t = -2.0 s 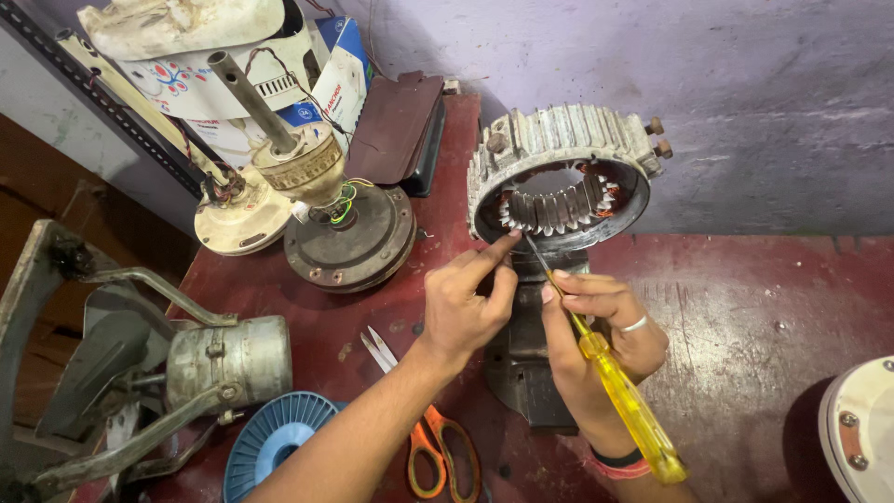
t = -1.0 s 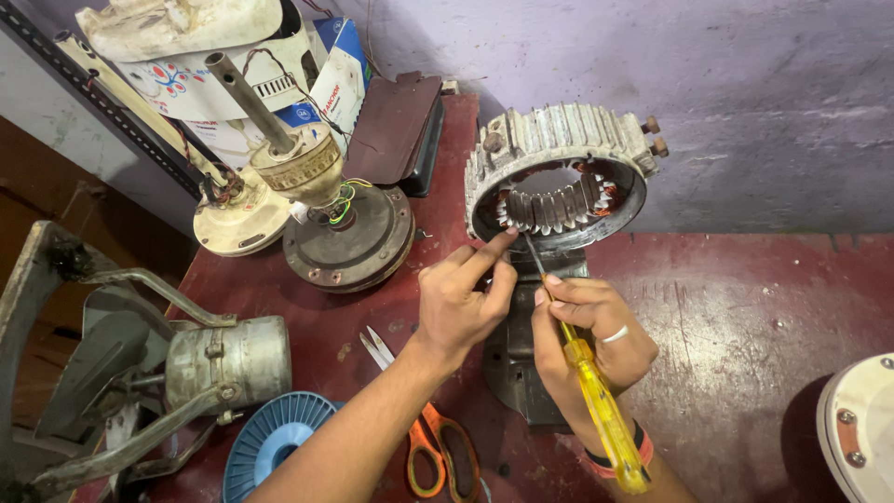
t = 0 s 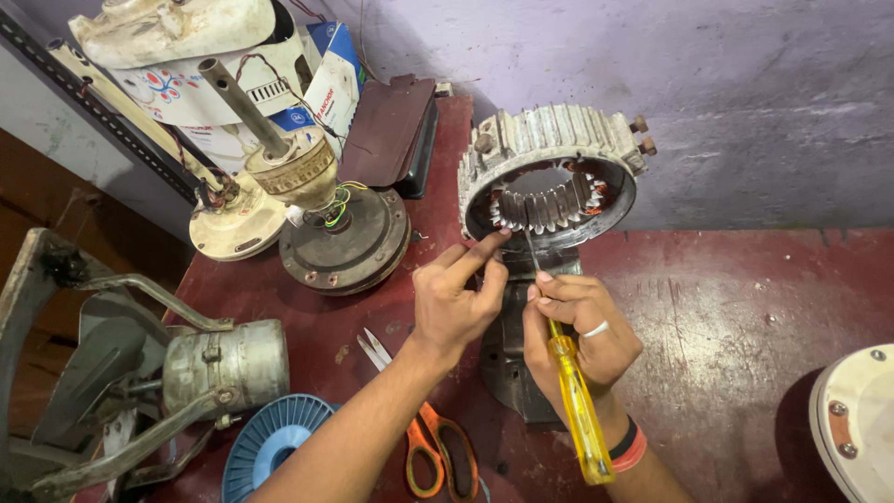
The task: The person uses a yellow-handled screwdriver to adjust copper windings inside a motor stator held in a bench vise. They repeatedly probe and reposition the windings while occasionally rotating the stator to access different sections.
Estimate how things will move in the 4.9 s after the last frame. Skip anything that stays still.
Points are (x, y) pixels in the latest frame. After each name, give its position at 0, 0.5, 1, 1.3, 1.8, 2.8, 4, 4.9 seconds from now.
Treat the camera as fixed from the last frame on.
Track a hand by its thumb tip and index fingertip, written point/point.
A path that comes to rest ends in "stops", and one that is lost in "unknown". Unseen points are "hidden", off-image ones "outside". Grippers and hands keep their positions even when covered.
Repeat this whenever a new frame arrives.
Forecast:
yellow-handled screwdriver: (566, 358) (563, 341) (554, 330) (557, 330) (549, 329) (582, 356) (589, 350) (614, 331)
left hand: (494, 255)/(502, 228) (492, 255)/(502, 227) (492, 257)/(500, 229) (493, 255)/(500, 227) (498, 255)/(503, 227) (493, 253)/(501, 227) (499, 249)/(493, 238) (500, 235)/(461, 215)
right hand: (533, 289)/(545, 303) (530, 277)/(543, 287) (529, 269)/(535, 266) (530, 271)/(537, 270) (525, 268)/(533, 259) (545, 292)/(551, 294) (543, 291)/(551, 293) (567, 284)/(575, 282)

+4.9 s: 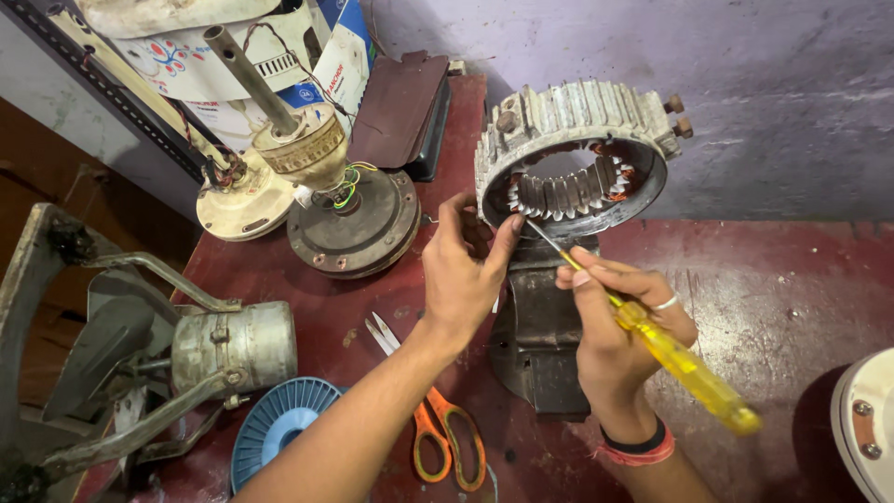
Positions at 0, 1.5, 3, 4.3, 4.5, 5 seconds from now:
yellow-handled screwdriver: (637, 321) (629, 334) (609, 339) (594, 336) (591, 338) (595, 328)
right hand: (588, 271)/(597, 270) (579, 279)/(590, 274) (566, 281)/(577, 286) (566, 284)/(574, 288) (561, 288)/(570, 287) (565, 277)/(574, 276)

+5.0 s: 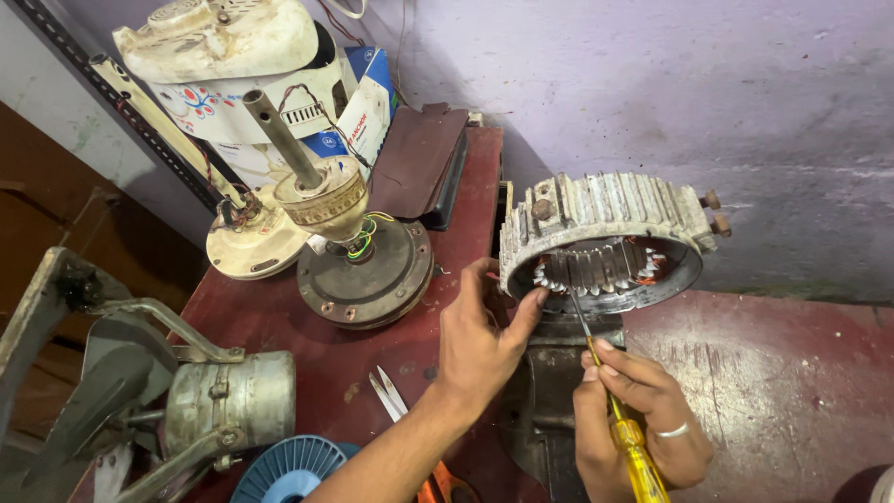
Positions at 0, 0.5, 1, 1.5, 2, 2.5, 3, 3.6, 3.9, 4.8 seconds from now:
yellow-handled screwdriver: (623, 425) (607, 419) (610, 418) (623, 500) (679, 478) (684, 482) (707, 435) outside outside (687, 411)
ribbed motor stator with copper windings: (602, 245) (602, 263) (609, 295) (615, 301) (565, 335) stops
dark metal bench vise: (556, 394) (556, 394) (556, 394) (571, 376) (586, 381) (595, 387) (599, 367) (597, 357) stops
left hand: (540, 294)/(499, 267) (542, 293)/(502, 267) (540, 296)/(497, 267) (472, 270)/(504, 249) (421, 277)/(443, 251) (467, 283)/(490, 262) (468, 294)/(488, 265) (490, 326)/(489, 269) (495, 334)/(483, 268) (466, 303)/(483, 263)
right hand: (590, 364)/(601, 366) (572, 348)/(583, 345) (577, 356)/(587, 349) (593, 487)/(636, 460) (616, 492)/(670, 446) (623, 500)/(691, 450) (658, 483)/(690, 424) outside/(701, 469) outside (651, 389)/(678, 373)

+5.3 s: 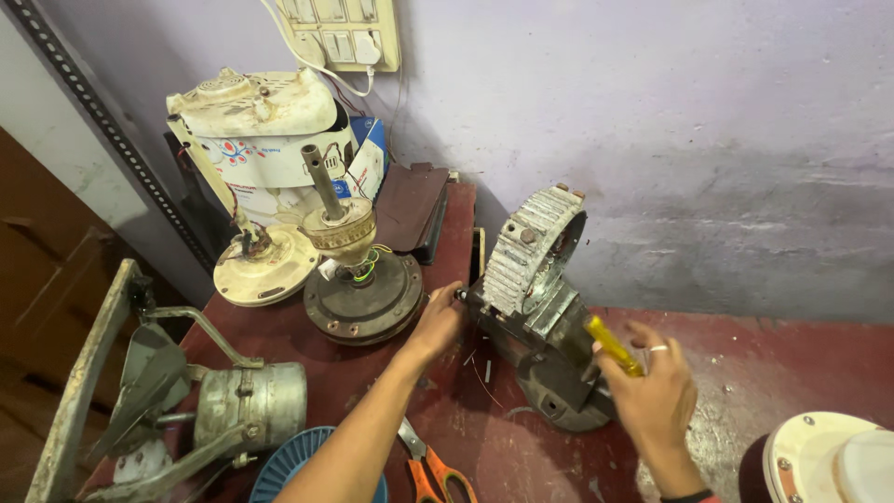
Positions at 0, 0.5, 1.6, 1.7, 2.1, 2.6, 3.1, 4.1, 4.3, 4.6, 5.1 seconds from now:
yellow-handled screwdriver: (631, 366) (583, 421) hidden hidden (556, 257) (617, 281) (710, 318) outside outside outside outside
dark metal bench vise: (553, 349) (541, 356) (533, 349) (538, 356) (550, 365) (557, 350) (576, 333) (539, 354) (529, 379) (531, 396) (537, 378)
left hand: (458, 301)/(460, 281) (476, 299)/(489, 295) (503, 327)/(507, 332) (507, 335)/(509, 334) (487, 321)/(501, 317) (445, 266)/(451, 244) (428, 267)/(438, 278) (531, 425)/(529, 415) (585, 460)/(582, 430) outside/(620, 421) (590, 428)/(598, 401)
right hand: (603, 347)/(627, 333) (553, 407)/(565, 428) (581, 271)/(576, 275) (579, 270)/(573, 275) (565, 271)/(558, 276) (545, 282)/(537, 289) (675, 322)/(675, 334) (641, 495)/(654, 478) outside/(654, 488) outside/(654, 496) outside/(649, 491)

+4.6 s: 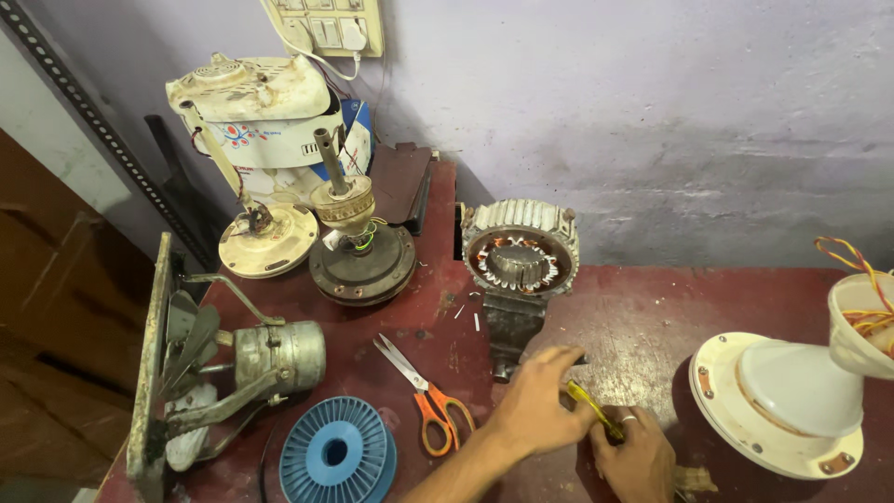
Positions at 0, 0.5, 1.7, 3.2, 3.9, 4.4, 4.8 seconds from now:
yellow-handled screwdriver: (608, 423) (599, 430) (581, 420) (642, 387) (566, 341) (564, 334) (555, 337)
left hand: (583, 403)/(579, 346) (557, 353)/(562, 333) (523, 286)/(485, 258) (522, 314)/(528, 287) (521, 320)/(531, 290) stops
right hand: (594, 421)/(608, 410) (593, 425)/(604, 404) (542, 291)/(542, 247) (615, 408)/(618, 391) (545, 321)/(547, 314) (547, 319)/(547, 315) (537, 320)/(538, 315)

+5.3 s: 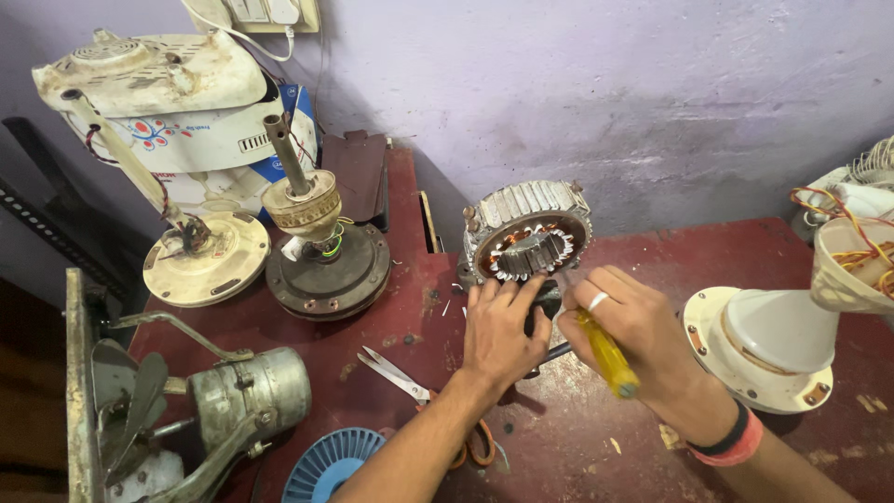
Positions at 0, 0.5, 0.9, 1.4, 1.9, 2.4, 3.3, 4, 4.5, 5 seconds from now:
yellow-handled screwdriver: (588, 324) (614, 321) (574, 289) (521, 243) (611, 285) (604, 340) (653, 391) (592, 351) (585, 347) (602, 358)
right hand: (568, 319)/(579, 308) (589, 307)/(593, 303) (555, 295)/(563, 280) (529, 255)/(545, 251) (582, 297)/(586, 273) (585, 327)/(589, 313) (622, 369)/(628, 359) (567, 325)/(577, 317) (556, 320)/(570, 317) (575, 323)/(582, 323)

